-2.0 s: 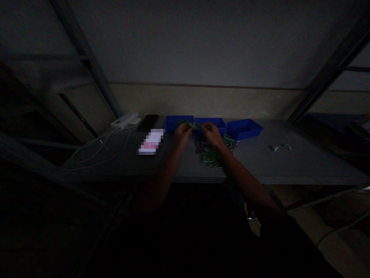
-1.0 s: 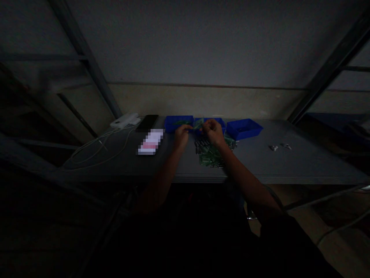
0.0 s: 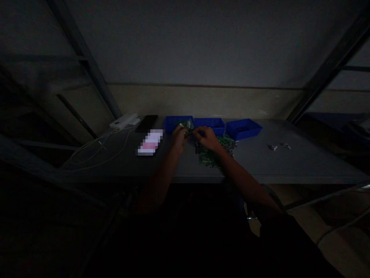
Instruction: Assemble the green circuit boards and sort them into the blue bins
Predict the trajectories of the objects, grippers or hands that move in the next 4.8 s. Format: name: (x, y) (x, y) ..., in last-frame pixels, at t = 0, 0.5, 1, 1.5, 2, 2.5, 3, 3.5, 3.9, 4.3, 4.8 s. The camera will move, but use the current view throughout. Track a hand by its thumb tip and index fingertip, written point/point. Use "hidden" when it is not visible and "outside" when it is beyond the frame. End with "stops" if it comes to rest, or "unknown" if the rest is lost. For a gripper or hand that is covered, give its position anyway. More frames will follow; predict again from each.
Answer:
green circuit board cluster: (187, 127) (194, 131) (197, 126) (196, 129) (195, 127) (197, 126) (193, 133) (193, 129) stops
left hand: (188, 128)/(188, 125) (192, 132)/(190, 131) (193, 133)/(195, 129) (193, 128)/(193, 129) (193, 128)/(191, 127) (193, 131)/(195, 130) (189, 124)/(194, 129) (189, 130)/(190, 127) (188, 132)/(191, 131) (187, 133)/(191, 133) (192, 130)/(196, 130)
right hand: (192, 133)/(193, 135) (196, 125)/(198, 135) (202, 125)/(202, 125) (204, 130)/(200, 130) (201, 124)/(200, 131) (201, 124)/(203, 129) (202, 131)/(198, 130) (198, 131)/(198, 135) (201, 127)/(198, 131) (199, 129)/(199, 130) (204, 130)/(201, 128)

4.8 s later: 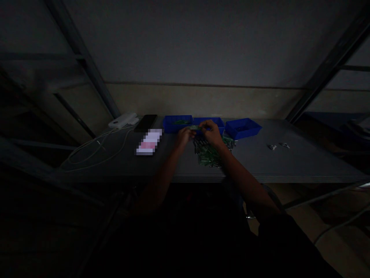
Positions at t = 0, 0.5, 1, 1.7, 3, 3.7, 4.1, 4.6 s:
green circuit board cluster: (195, 129) (194, 129) (195, 126) (196, 125) (184, 124) hidden hidden hidden
left hand: (191, 130)/(195, 130) (194, 127)/(194, 129) (193, 128)/(193, 125) (188, 131)/(193, 129) (188, 128)/(189, 124) unknown
right hand: (203, 129)/(200, 128) (204, 129)/(199, 129) (200, 121)/(199, 130) (200, 125)/(199, 127) (203, 127)/(198, 127) (197, 135)/(194, 135) (213, 121)/(209, 120) (220, 121)/(211, 117)

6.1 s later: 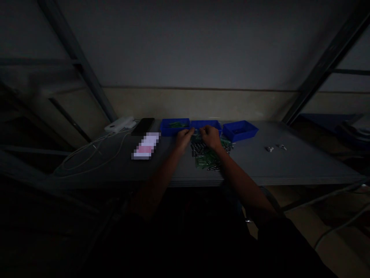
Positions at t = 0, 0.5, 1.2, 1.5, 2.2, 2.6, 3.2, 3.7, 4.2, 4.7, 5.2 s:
green circuit board cluster: (196, 134) (191, 134) (199, 129) (198, 128) (192, 127) (195, 128) (189, 131) (193, 128) (196, 127) (196, 124) (196, 124)
left hand: (194, 128)/(194, 135) (188, 125)/(191, 132) (196, 132)/(200, 130) (193, 130)/(196, 130) (192, 130)/(193, 127) (191, 133)/(194, 127) (186, 123)/(190, 128) (193, 131)/(191, 128) (193, 134)/(193, 132) (193, 132)/(193, 130) (195, 130)/(192, 129)
right hand: (201, 128)/(200, 132) (195, 131)/(196, 134) (204, 121)/(203, 131) (199, 127)/(199, 132) (197, 130)/(197, 128) (200, 125)/(198, 133) (199, 131)/(193, 130) (196, 128)/(196, 134) (199, 128)/(202, 134) stops

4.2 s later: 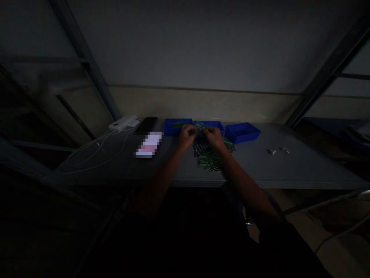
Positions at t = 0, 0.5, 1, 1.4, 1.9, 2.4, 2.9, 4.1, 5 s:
green circuit board cluster: (199, 127) (199, 124) (199, 124) (199, 124) (201, 125) (202, 127) (198, 128) (197, 130) (193, 133)
left hand: (195, 134)/(196, 133) (196, 132)/(196, 130) (197, 130)/(195, 130) (199, 130)/(196, 130) (197, 130)/(197, 128) (197, 130)/(197, 127) (196, 127)/(196, 127) (195, 126)/(194, 134) (191, 125)/(192, 137)
right hand: (202, 128)/(205, 135) (203, 127)/(204, 133) (203, 127)/(204, 132) (203, 127)/(204, 132) (203, 129)/(203, 132) (202, 127)/(202, 130) (200, 128)/(199, 129) (200, 127)/(202, 133) (196, 133)/(197, 133)

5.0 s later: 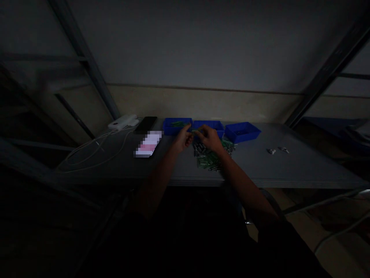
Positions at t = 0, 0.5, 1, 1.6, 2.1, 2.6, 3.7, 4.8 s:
green circuit board cluster: (193, 132) (195, 135) (200, 126) (201, 129) (195, 132) (196, 127) (196, 134) (203, 131)
left hand: (190, 124)/(192, 136) (194, 130)/(194, 137) (196, 132)/(199, 132) (196, 129)/(197, 132) (194, 124)/(196, 131) (193, 130)/(191, 120) (197, 125)/(197, 129) (202, 132)/(203, 131)
right hand: (196, 132)/(197, 132) (198, 136)/(197, 135) (205, 121)/(204, 134) (203, 127)/(202, 127) (199, 131)/(198, 133) (200, 128)/(202, 125) (199, 134)/(200, 134) (203, 125)/(205, 135)

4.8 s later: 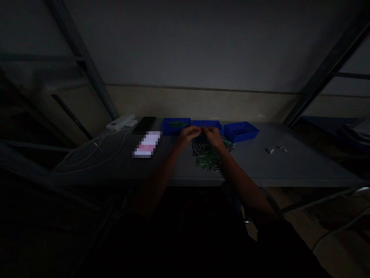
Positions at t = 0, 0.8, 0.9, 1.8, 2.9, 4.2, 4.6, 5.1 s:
green circuit board cluster: (202, 131) (194, 135) (195, 134) (183, 127) hidden hidden hidden hidden
left hand: (201, 132)/(202, 131) (194, 126)/(196, 133) (194, 128)/(195, 133) (189, 125)/(188, 125) (193, 137)/(195, 138) (195, 131)/(196, 130) stops
right hand: (202, 125)/(204, 135) (198, 133)/(194, 132) (197, 134)/(194, 132) (207, 124)/(212, 131) (195, 138)/(195, 137) (199, 131)/(199, 132) stops

